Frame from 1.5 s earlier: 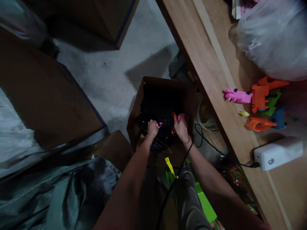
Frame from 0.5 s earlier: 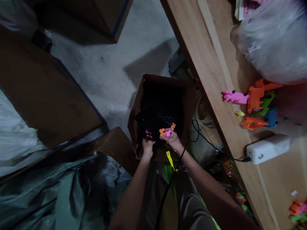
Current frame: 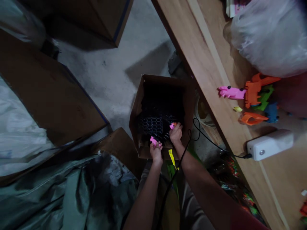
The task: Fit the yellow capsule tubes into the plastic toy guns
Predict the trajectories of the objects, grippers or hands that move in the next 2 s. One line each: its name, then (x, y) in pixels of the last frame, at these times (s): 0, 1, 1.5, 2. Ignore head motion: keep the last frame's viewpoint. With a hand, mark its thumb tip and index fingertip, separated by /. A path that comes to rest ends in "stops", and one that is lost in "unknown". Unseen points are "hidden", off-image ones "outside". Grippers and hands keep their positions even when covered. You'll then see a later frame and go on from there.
pink plastic toy gun: (154, 141) outside outside outside
bunch of orange and pink toy guns: (173, 126) outside hidden hidden
left hand: (156, 142)/(155, 142) (204, 204)/(204, 198) outside outside/(201, 223)
right hand: (171, 129)/(175, 124) outside outside (301, 192)/(285, 180)

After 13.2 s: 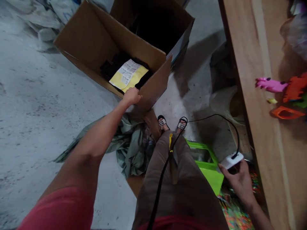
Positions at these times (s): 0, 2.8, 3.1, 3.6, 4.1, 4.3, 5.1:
white power bank: (232, 161) (184, 147) (180, 146) (186, 143) (187, 137) (180, 135) (262, 189)
small cardboard box of black trays: (156, 29) (162, 25) (160, 27) (139, 56) (117, 89) (114, 86) (218, 85)
large open cardboard box: (118, 61) (193, 95) stops
left hand: (141, 96)/(137, 95) (140, 63)/(139, 56) (135, 63)/(134, 66) (123, 89)/(123, 92) (103, 108)/(103, 112) (120, 103)/(121, 105) (274, 126)/(264, 90)
right hand: (220, 162)/(230, 155) (174, 146)/(187, 145) (171, 145)/(184, 143) (174, 142)/(189, 140) (176, 137)/(187, 134) (172, 136)/(185, 130) (256, 197)/(279, 181)

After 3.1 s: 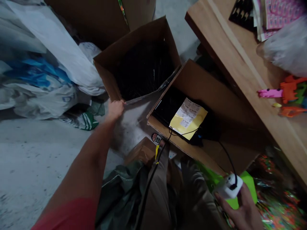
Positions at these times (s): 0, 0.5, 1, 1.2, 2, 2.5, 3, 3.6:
white power bank: (229, 187) (234, 181) (229, 171) (224, 174) outside outside outside outside
small cardboard box of black trays: (138, 64) (124, 94) (108, 136) (106, 136) outside hidden hidden hidden
left hand: (125, 104)/(123, 106) (118, 136)/(117, 138) (97, 173)/(99, 178) (121, 156)/(121, 157) outside/(303, 108) outside/(292, 105) outside outside
right hand: (219, 191)/(227, 179) (222, 186)/(231, 172) (218, 177)/(224, 165) (216, 179)/(223, 164) outside outside outside outside

